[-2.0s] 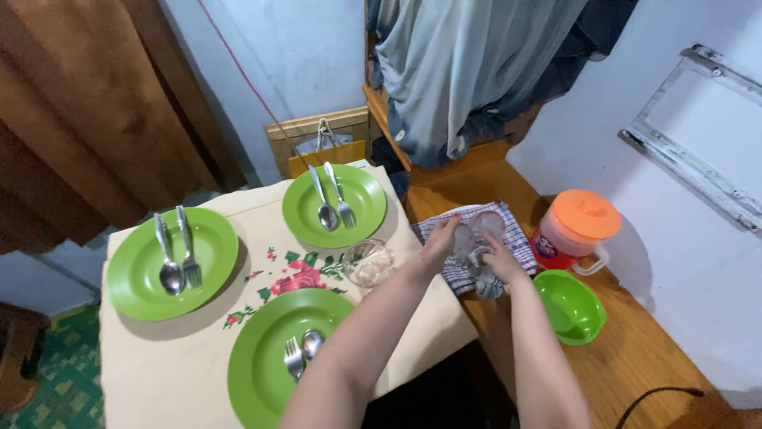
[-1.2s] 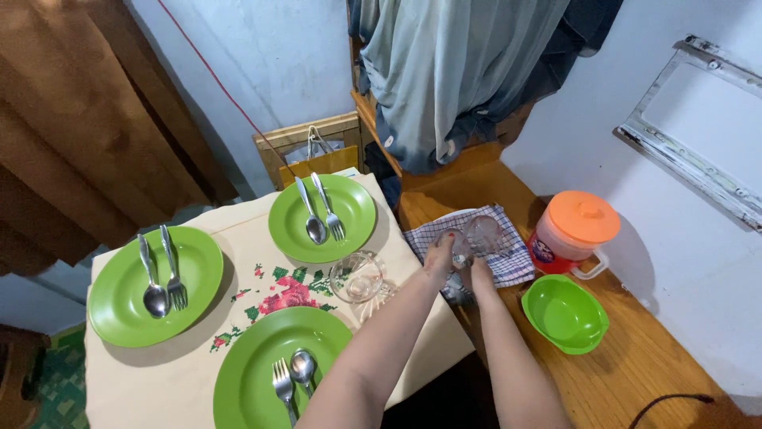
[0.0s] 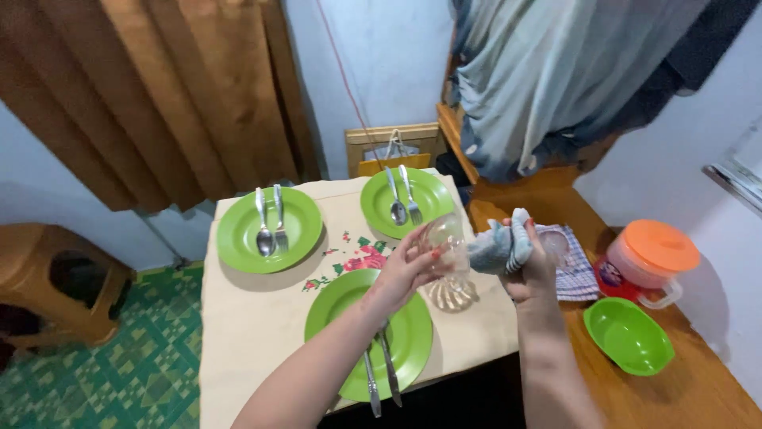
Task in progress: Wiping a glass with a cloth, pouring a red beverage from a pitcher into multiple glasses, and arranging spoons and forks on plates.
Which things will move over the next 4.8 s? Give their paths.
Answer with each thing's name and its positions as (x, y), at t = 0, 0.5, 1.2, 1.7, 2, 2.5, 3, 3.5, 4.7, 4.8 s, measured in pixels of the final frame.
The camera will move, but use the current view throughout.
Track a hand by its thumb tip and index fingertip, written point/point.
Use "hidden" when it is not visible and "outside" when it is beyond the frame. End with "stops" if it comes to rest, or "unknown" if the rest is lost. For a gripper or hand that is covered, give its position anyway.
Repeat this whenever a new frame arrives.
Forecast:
clear glass cup: (443, 244) (383, 264) (345, 231) (349, 242) (349, 245) (349, 245) (350, 248) (346, 268) (358, 278) (359, 274)
small blue-and-white cloth: (500, 247) (397, 269) (331, 253) (340, 266) (330, 270) (342, 260) (336, 270) (340, 290) (352, 303) (349, 296)
left hand: (437, 254)/(425, 226) (390, 295)/(363, 244) (331, 256)/(331, 228) (322, 247)/(355, 237) (319, 251)/(349, 239) (327, 253)/(354, 244) (321, 253)/(348, 245) (324, 249)/(353, 254) (341, 250)/(360, 258) (340, 243)/(367, 256)
right hand: (521, 219)/(510, 220) (393, 229)/(374, 252) (317, 253)/(327, 244) (326, 272)/(336, 258) (317, 256)/(332, 269) (329, 271)/(334, 264) (330, 286)/(340, 272) (342, 310)/(338, 296) (365, 315)/(343, 295) (360, 306)/(342, 291)

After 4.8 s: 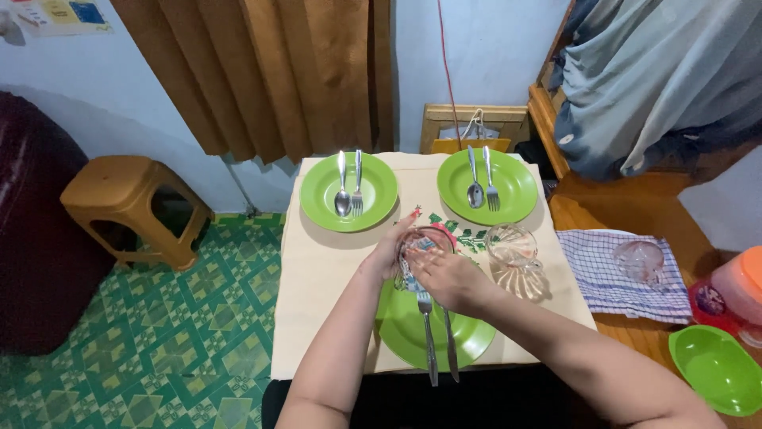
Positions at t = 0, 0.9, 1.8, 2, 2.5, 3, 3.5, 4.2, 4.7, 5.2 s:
clear glass cup: (426, 250) (431, 233) (427, 243) (420, 247) (421, 263) (425, 241) (431, 238) (423, 240) (427, 234) (412, 259)
small blue-and-white cloth: (414, 269) (413, 251) (411, 265) (411, 266) (404, 296) (403, 268) (405, 257) (398, 266) (403, 259) (403, 283)
left hand: (412, 216)/(435, 234) (402, 217)/(425, 210) (405, 226)/(426, 233) (398, 224)/(426, 235) (415, 233)/(435, 249) (402, 225)/(429, 231) (382, 226)/(420, 212) (396, 223)/(417, 220) (388, 215)/(429, 213) (400, 220)/(434, 249)
right hand: (425, 281)/(409, 263) (401, 265)/(420, 261) (417, 280)/(415, 264) (419, 284)/(403, 261) (405, 312)/(406, 278) (416, 289)/(409, 265) (396, 269)/(414, 272) (400, 287)/(405, 266) (404, 271)/(409, 249) (415, 303)/(399, 282)

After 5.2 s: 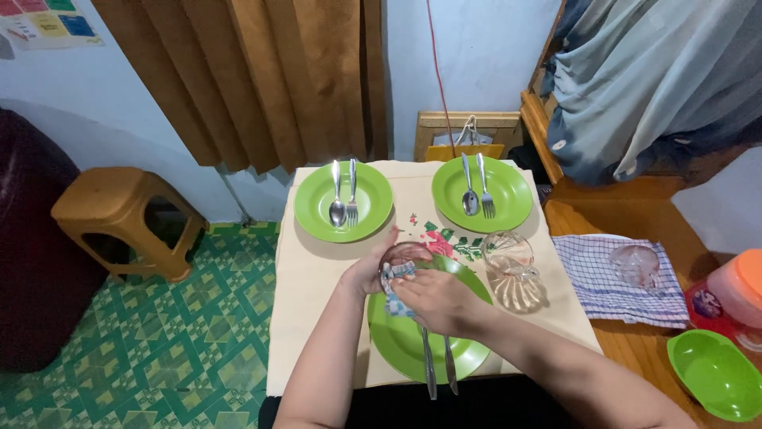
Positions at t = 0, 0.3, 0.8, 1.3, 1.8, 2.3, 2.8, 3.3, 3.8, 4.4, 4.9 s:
clear glass cup: (407, 265) (425, 243) (415, 266) (430, 260) (419, 267) (405, 256) (439, 255) (433, 230) (436, 237) (426, 258) (439, 263)
small blue-and-white cloth: (399, 290) (403, 267) (408, 286) (442, 249) (419, 257) (435, 248) (462, 247) (458, 231) (466, 220) (432, 228) (443, 246)
left hand: (395, 226)/(429, 254) (397, 230)/(428, 231) (409, 239)/(429, 252) (407, 248)/(419, 245) (422, 251)/(399, 269) (373, 237)/(406, 235) (417, 273)/(424, 256) (434, 252)/(424, 246) (457, 267)/(440, 251) (446, 284)/(438, 264) (446, 301)/(451, 276)
right hand: (411, 309)/(395, 289) (399, 287)/(407, 260) (423, 297)/(404, 286) (437, 238)/(436, 261) (418, 255)/(417, 243) (446, 236)/(439, 244) (457, 225)/(444, 233) (463, 234)/(486, 230) (473, 240)/(474, 206) (425, 263)/(410, 253) (433, 232)/(418, 211)

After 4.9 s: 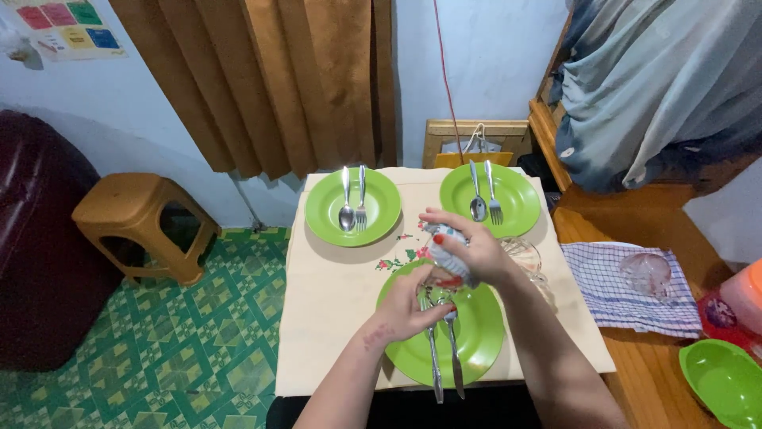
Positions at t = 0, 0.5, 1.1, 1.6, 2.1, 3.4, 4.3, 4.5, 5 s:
clear glass cup: (445, 267) (457, 270) (454, 255) (422, 245) (422, 247) (426, 252) (428, 264) (430, 264) (437, 247)
small blue-and-white cloth: (449, 250) (468, 247) (487, 236) (436, 250) (441, 253) (454, 255) (426, 308) (434, 301) (423, 278)
left hand: (452, 305)/(457, 280) (459, 316)/(459, 292) (459, 300)/(435, 236) (421, 240)/(409, 255) (417, 244)/(407, 258) (413, 244)/(407, 221) (398, 242)/(425, 254) (405, 236)/(435, 253) (390, 247)/(415, 229)
right hand: (439, 236)/(424, 216) (469, 218)/(432, 241) (488, 224)/(476, 215) (422, 250)/(428, 221) (432, 244)/(428, 231) (428, 257)/(437, 235) (429, 308)/(413, 292) (430, 297)/(422, 297) (415, 291)/(415, 264)

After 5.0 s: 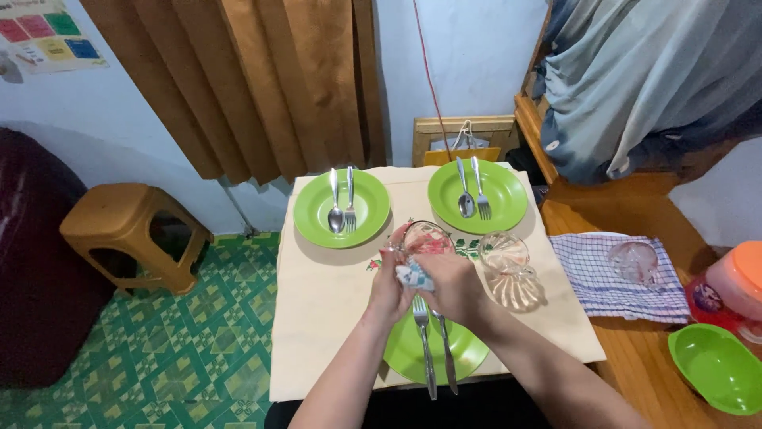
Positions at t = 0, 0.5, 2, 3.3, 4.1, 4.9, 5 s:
clear glass cup: (426, 244) (412, 276) (418, 216) (413, 224) (411, 213) stops
small blue-and-white cloth: (413, 275) (416, 320) (452, 232) (441, 236) (483, 214) (635, 249) (637, 252)
left hand: (380, 247)/(405, 228) (385, 236)/(424, 251) (402, 205)/(400, 214) (401, 231)/(389, 225) (469, 192)/(438, 179) (642, 232)/(604, 216) (653, 239)/(614, 224)
right hand: (407, 290)/(405, 262) (410, 311)/(400, 307) (432, 214)/(439, 211) (427, 213)/(433, 214) (473, 191)/(482, 174) (630, 233)/(649, 213) (634, 242)/(645, 219)

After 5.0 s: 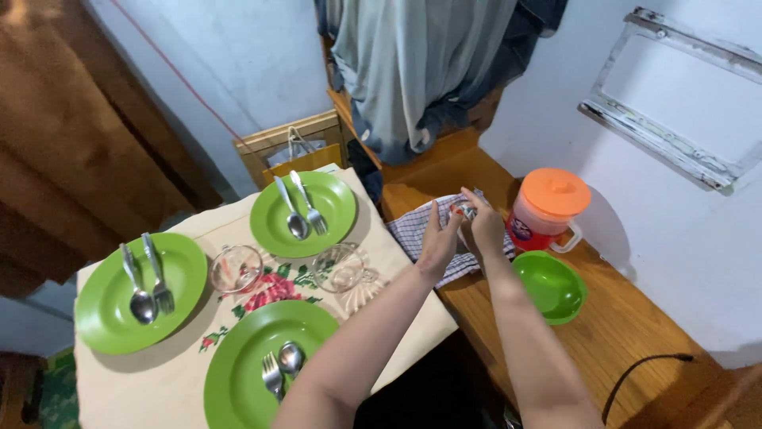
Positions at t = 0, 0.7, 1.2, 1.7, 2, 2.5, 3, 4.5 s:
clear glass cup: hidden (458, 212) (456, 210) (431, 199) (366, 220) (246, 304) (250, 311) (251, 312)
small blue-and-white cloth: (464, 219) (468, 248) (469, 246) (455, 241) (400, 255) (343, 266) (249, 319) (237, 348)
left hand: (464, 210)/(436, 202) (463, 231)/(442, 218) (453, 235)/(435, 227) (458, 210)/(402, 191) (376, 219)/(340, 215) (241, 298)/(245, 269) (237, 318)/(243, 292) (197, 333)/(243, 298)
right hand: (459, 211)/(460, 187) (467, 225)/(476, 218) (472, 223)/(472, 223) (455, 224)/(456, 218) (390, 246)/(402, 246) (350, 220)/(345, 245) (240, 301)/(252, 266) (228, 374)/(241, 357)

